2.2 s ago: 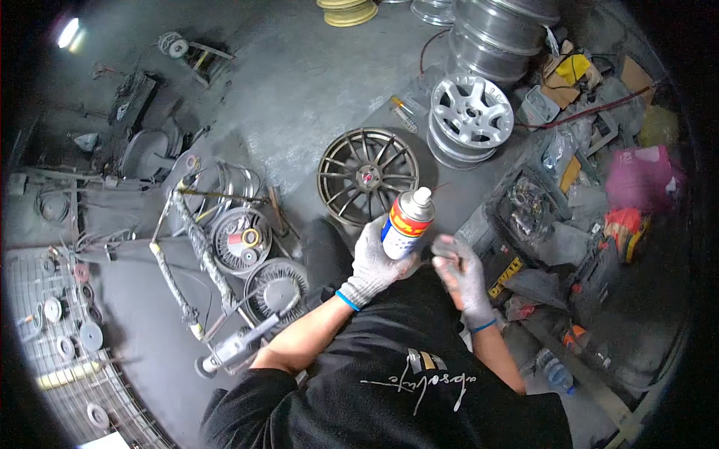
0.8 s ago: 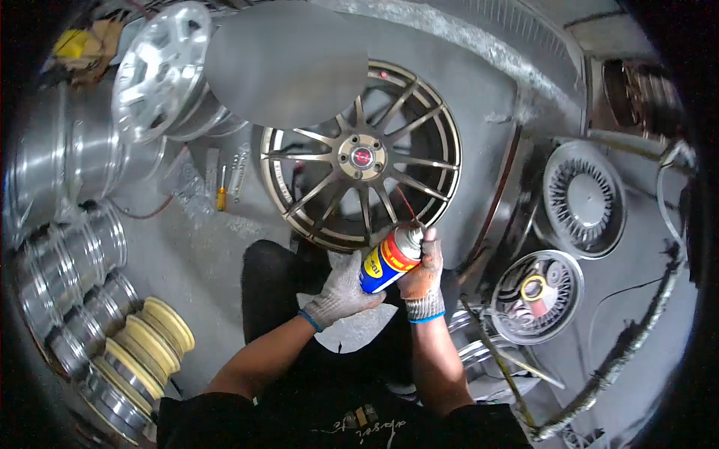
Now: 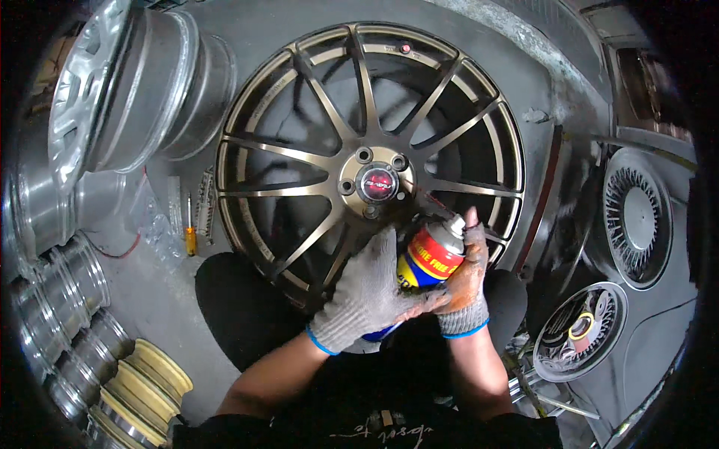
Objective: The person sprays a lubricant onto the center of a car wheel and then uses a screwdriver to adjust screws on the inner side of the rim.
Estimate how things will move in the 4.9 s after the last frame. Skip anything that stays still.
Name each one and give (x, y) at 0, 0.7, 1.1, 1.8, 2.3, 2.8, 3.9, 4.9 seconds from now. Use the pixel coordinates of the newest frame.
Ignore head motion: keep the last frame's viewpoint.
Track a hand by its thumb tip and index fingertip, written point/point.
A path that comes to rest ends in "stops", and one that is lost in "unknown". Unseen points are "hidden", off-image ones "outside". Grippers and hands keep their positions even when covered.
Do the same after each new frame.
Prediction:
blue and red lubricant spray can: (418, 269) (409, 257) (408, 258) (407, 259) (410, 261) (409, 260) (409, 260) (413, 272)
left hand: (439, 293)/(396, 220) (436, 284)/(395, 220) (432, 279)/(399, 224) (435, 271)/(393, 222) (437, 268)/(397, 224) (438, 268)/(396, 225) (435, 265)/(402, 223) (431, 309)/(409, 235)
right hand: (478, 215)/(437, 210) (458, 213)/(441, 202) (459, 208)/(439, 198) (454, 195)/(438, 191) (457, 195)/(440, 191) (448, 194)/(437, 196) (446, 194)/(433, 193) (467, 230)/(425, 225)

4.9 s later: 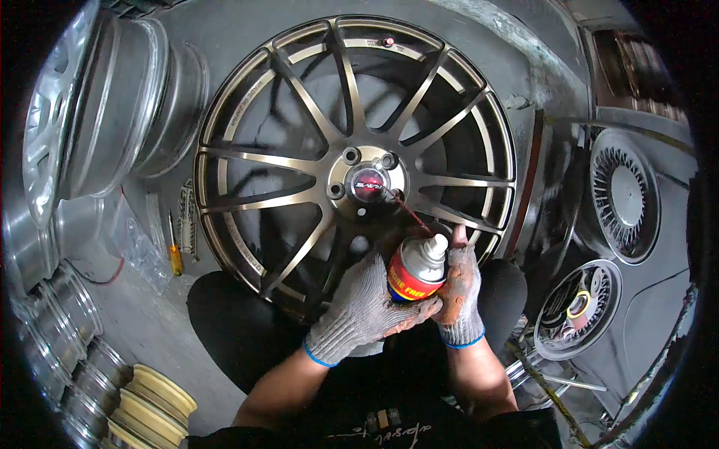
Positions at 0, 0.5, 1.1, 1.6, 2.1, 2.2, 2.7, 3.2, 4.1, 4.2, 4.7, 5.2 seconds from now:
blue and red lubricant spray can: (413, 274) (327, 268) (298, 288) (306, 284) (310, 285) (309, 285) (305, 290) (318, 299) (312, 295) (302, 301) (338, 299) (412, 305)
left hand: (436, 310)/(406, 236) (374, 311)/(329, 228) (301, 302)/(269, 232) (245, 250)/(294, 228) (245, 255)/(294, 228) (265, 268)/(293, 234) (243, 266)/(293, 237) (355, 345)/(318, 234) (327, 299)/(303, 237) (329, 289)/(299, 229) (375, 323)/(345, 250) (434, 347)/(423, 274)
right hand: (465, 226)/(421, 224) (399, 258)/(395, 242) (379, 285)/(375, 265) (381, 290)/(376, 264) (382, 283)/(378, 260) (390, 272)/(387, 250) (394, 261)/(394, 244) (391, 178)/(382, 165) (548, 213)/(544, 204) (537, 229)/(543, 229) (539, 241)/(540, 242) (473, 310)/(438, 270)

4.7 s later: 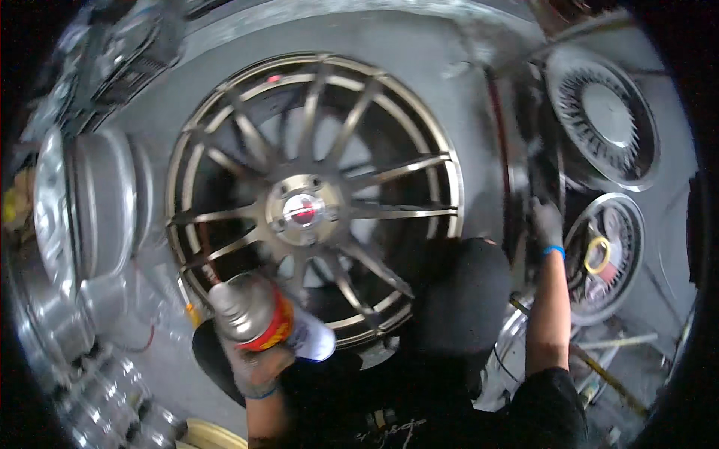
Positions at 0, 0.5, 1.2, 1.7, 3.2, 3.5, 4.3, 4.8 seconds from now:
blue and red lubricant spray can: (273, 320) (353, 314) (339, 282) (342, 275) (337, 272) stops
left hand: (312, 337)/(274, 278) (389, 352)/(357, 282) (373, 300)/(349, 239) (370, 289)/(348, 234) (363, 284)/(343, 231) stops
right hand: (532, 199)/(536, 199) (391, 309)/(369, 274) (360, 215)/(342, 224) (360, 214)/(346, 213) stops

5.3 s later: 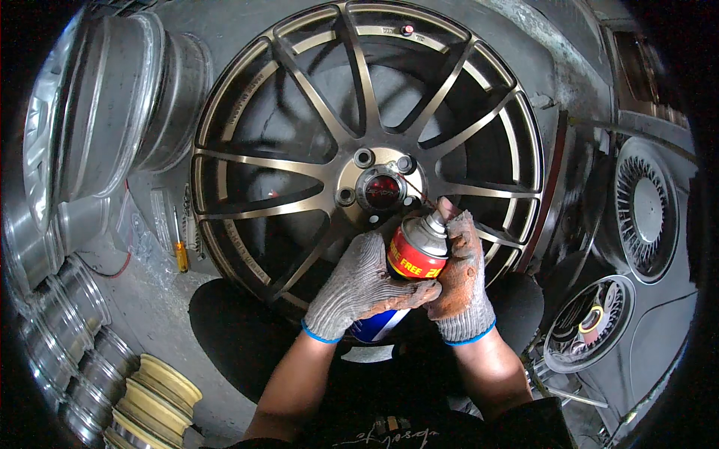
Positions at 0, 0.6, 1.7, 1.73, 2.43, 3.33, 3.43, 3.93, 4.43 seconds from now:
blue and red lubricant spray can: (407, 272) (457, 317) (564, 273) (563, 272) (578, 406) stops
bronze multi-spoke alloy wheel: (376, 177) (376, 177) (376, 177) (376, 177) (376, 177) (499, 175) (504, 188) (422, 187) (448, 212)
left hand: (442, 295)/(420, 228) (446, 340)/(434, 254) (263, 249)/(230, 211) (258, 248)/(224, 211) (332, 305)/(299, 285) outside outside outside (154, 231)/(155, 228)
right hand: (446, 211)/(427, 199) (430, 361)/(466, 263) (537, 256)/(551, 250) (538, 256)/(552, 250) (552, 171)/(554, 158) (472, 381)/(488, 383) (420, 386)/(435, 392) (298, 436)/(315, 434) (611, 364)/(636, 326)

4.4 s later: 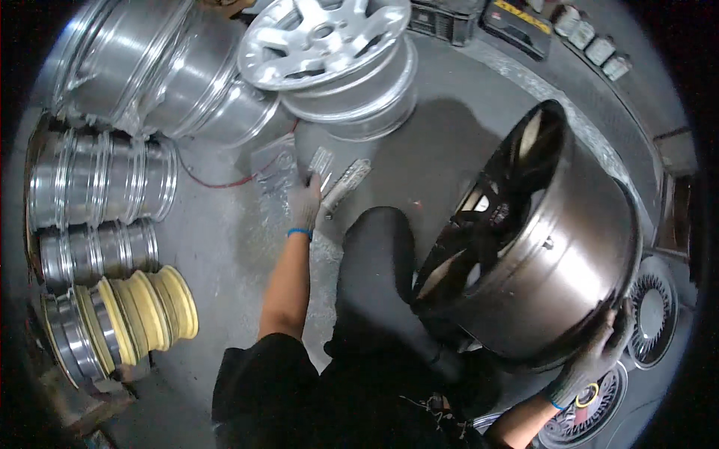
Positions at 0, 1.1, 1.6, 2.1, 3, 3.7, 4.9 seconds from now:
orange-handled screwdriver: (318, 193) (346, 216) (363, 257) (406, 336) (471, 329) (503, 318) (544, 325)
small metal socket: hidden hidden hidden hidden (359, 221) (471, 276) hidden
left hand: (320, 173)/(314, 173) (341, 249)/(332, 235) (318, 191)/(329, 189) (370, 211)/(360, 213) (359, 227)/(355, 206) (467, 291)/(492, 255) (511, 314)/(538, 301)
right hand: (615, 319)/(627, 306) (339, 265)/(357, 243) (344, 276)/(351, 268) (388, 344)/(393, 330) (458, 358)/(478, 328) (515, 361)/(534, 341) (559, 370)/(573, 331)

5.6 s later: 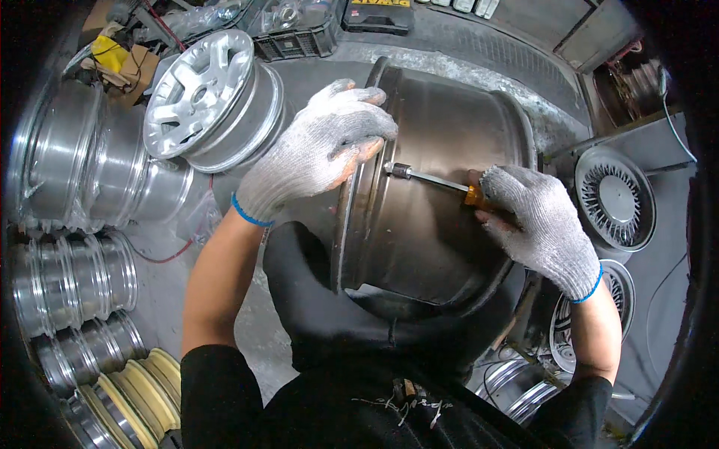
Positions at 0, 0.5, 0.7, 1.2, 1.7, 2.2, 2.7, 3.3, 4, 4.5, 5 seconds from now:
orange-handled screwdriver: (470, 192) (464, 181) (465, 181) (462, 179) (466, 175) (469, 183) (465, 175) (474, 182) (473, 180) (469, 186) (470, 187)
left hand: (370, 145)/(382, 129) (397, 186)/(404, 154) (394, 178)/(402, 155) (399, 191)/(402, 158) (400, 180)/(400, 160) (403, 184)/(401, 164) (401, 180)/(401, 161) (404, 183)/(404, 159) (406, 183)/(408, 149) (403, 181)/(403, 155) (405, 183)/(404, 157)
right hand: (491, 217)/(485, 183) (486, 202)/(481, 168) (491, 206)/(481, 162) (478, 197)/(484, 171) (501, 202)/(481, 168) (499, 197)/(490, 169) (503, 199)/(478, 151) (506, 201)/(486, 168) (496, 206)/(477, 167) (504, 209)/(486, 172) (498, 202)/(483, 175)

